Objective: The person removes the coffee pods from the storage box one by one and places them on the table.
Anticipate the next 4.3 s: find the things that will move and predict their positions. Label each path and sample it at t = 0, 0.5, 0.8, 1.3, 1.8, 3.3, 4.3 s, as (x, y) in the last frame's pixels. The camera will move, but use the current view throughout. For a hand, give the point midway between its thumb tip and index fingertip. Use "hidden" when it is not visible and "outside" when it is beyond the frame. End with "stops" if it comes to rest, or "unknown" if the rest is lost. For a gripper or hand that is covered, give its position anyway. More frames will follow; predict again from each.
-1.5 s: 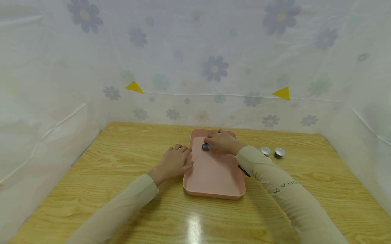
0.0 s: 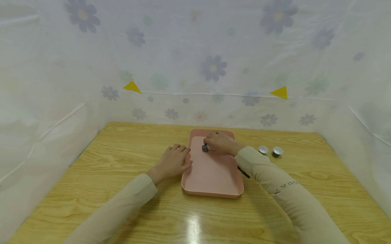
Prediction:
black coffee pod: (205, 148) (206, 148) (207, 147) (212, 148) (217, 150) (242, 150) (264, 155)
right hand: (209, 148) (210, 148) (210, 148) (212, 149) (217, 152) (239, 150) (262, 154)

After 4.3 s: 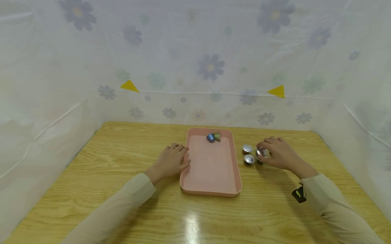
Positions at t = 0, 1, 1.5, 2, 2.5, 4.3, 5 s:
black coffee pod: (261, 153) (276, 156) (277, 160) (277, 160) (277, 160) hidden hidden
right hand: (260, 153) (275, 157) (277, 160) (276, 160) (276, 159) (246, 152) (234, 148)

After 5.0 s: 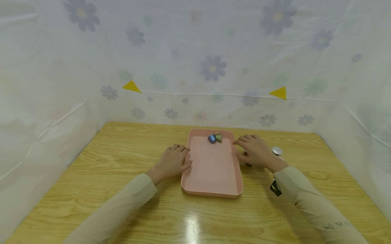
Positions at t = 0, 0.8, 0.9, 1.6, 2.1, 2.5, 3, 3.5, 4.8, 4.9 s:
right hand: (236, 149) (228, 142) (226, 141) (223, 138) (223, 138) stops

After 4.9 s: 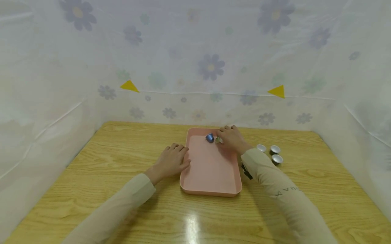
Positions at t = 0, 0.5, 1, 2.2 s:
olive-gold coffee pod: (219, 140) (221, 142) (226, 144) (240, 150)
right hand: (219, 139) (220, 140) (225, 144) (237, 150)

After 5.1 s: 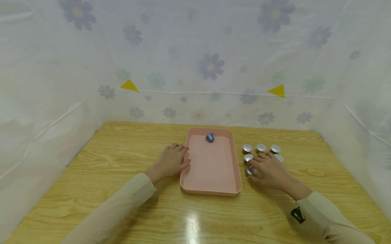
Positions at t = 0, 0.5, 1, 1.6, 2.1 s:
right hand: (250, 171) (250, 166) (244, 161) (239, 153) unknown

